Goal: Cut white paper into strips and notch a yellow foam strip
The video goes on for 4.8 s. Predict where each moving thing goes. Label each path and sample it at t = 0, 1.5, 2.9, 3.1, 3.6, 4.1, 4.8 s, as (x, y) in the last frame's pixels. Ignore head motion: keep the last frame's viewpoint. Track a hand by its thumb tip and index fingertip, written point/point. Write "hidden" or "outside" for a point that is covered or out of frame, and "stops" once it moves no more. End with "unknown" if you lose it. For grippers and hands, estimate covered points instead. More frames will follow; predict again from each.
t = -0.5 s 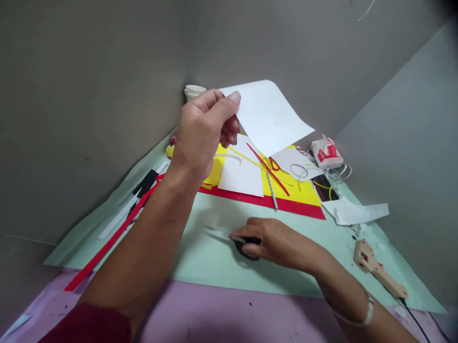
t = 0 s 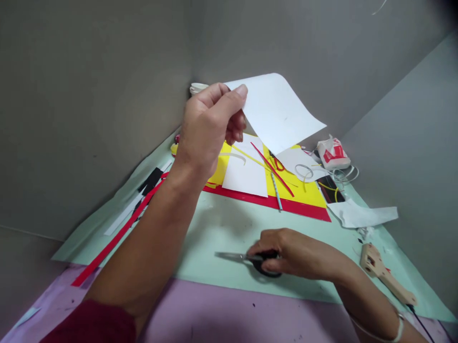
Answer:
white paper sheet: (279, 111) (275, 112) (278, 115) (278, 117) (283, 152) (253, 180) (254, 188)
black-handled scissors: (253, 260) (233, 241) (217, 241) (211, 233) (264, 257) (278, 266) (274, 268)
left hand: (249, 95)/(241, 116) (243, 97)/(236, 115) (248, 99)/(241, 119) (248, 101)/(241, 121) (268, 143)/(260, 152) (249, 192)/(245, 199) (253, 203)/(246, 209)
right hand: (264, 262)/(244, 256) (239, 249)/(235, 241) (218, 250)/(216, 246) (209, 250)/(208, 247) (262, 262)/(256, 249) (293, 274)/(265, 258) (285, 272)/(260, 261)

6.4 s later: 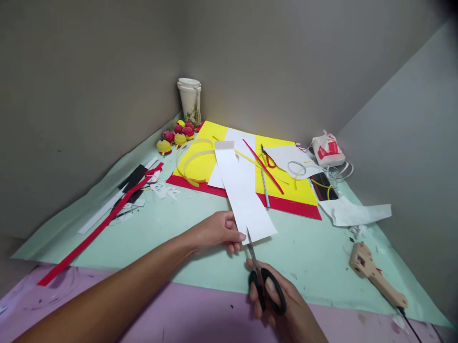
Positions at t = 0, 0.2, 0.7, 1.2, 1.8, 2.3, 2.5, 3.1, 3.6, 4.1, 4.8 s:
left hand: (250, 239)/(248, 230) (250, 240)/(249, 230) (249, 239)/(248, 230) (249, 240)/(248, 229) (249, 240)/(249, 228) (249, 240)/(249, 229) (249, 238)/(249, 229) (247, 226)/(244, 225) stops

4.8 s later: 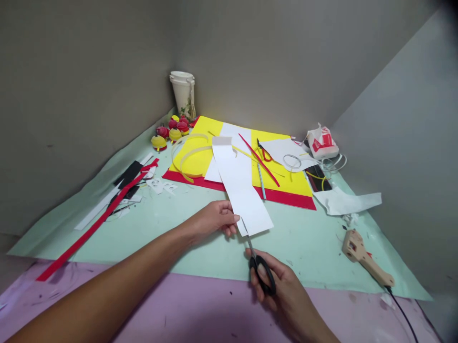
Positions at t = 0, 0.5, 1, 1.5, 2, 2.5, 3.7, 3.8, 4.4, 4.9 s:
left hand: (243, 219)/(242, 218) (244, 219)/(242, 219) (244, 220)/(243, 219) (244, 219)/(243, 219) (242, 215)/(240, 217) (241, 215)/(238, 218) (241, 216)/(238, 218) (241, 216)/(238, 218) (240, 214)/(237, 216) (237, 208)/(230, 215)

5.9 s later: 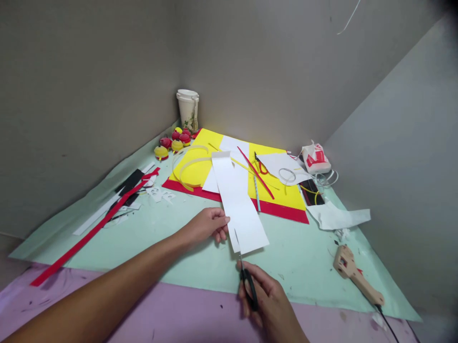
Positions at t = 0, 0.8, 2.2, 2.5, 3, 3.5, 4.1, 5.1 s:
right hand: (243, 275)/(235, 265) (244, 277)/(236, 265) (245, 276)/(236, 265) (246, 275)/(236, 266) (246, 274)/(236, 265) (246, 274)/(237, 264) (245, 274)/(236, 265) (245, 277)/(243, 258)

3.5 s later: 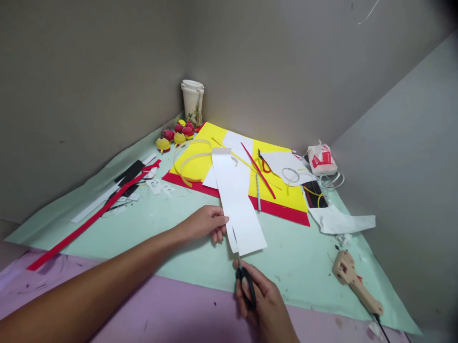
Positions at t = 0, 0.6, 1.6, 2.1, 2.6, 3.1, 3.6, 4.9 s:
right hand: (241, 274)/(232, 263) (240, 274)/(232, 264) (239, 277)/(239, 257) stops

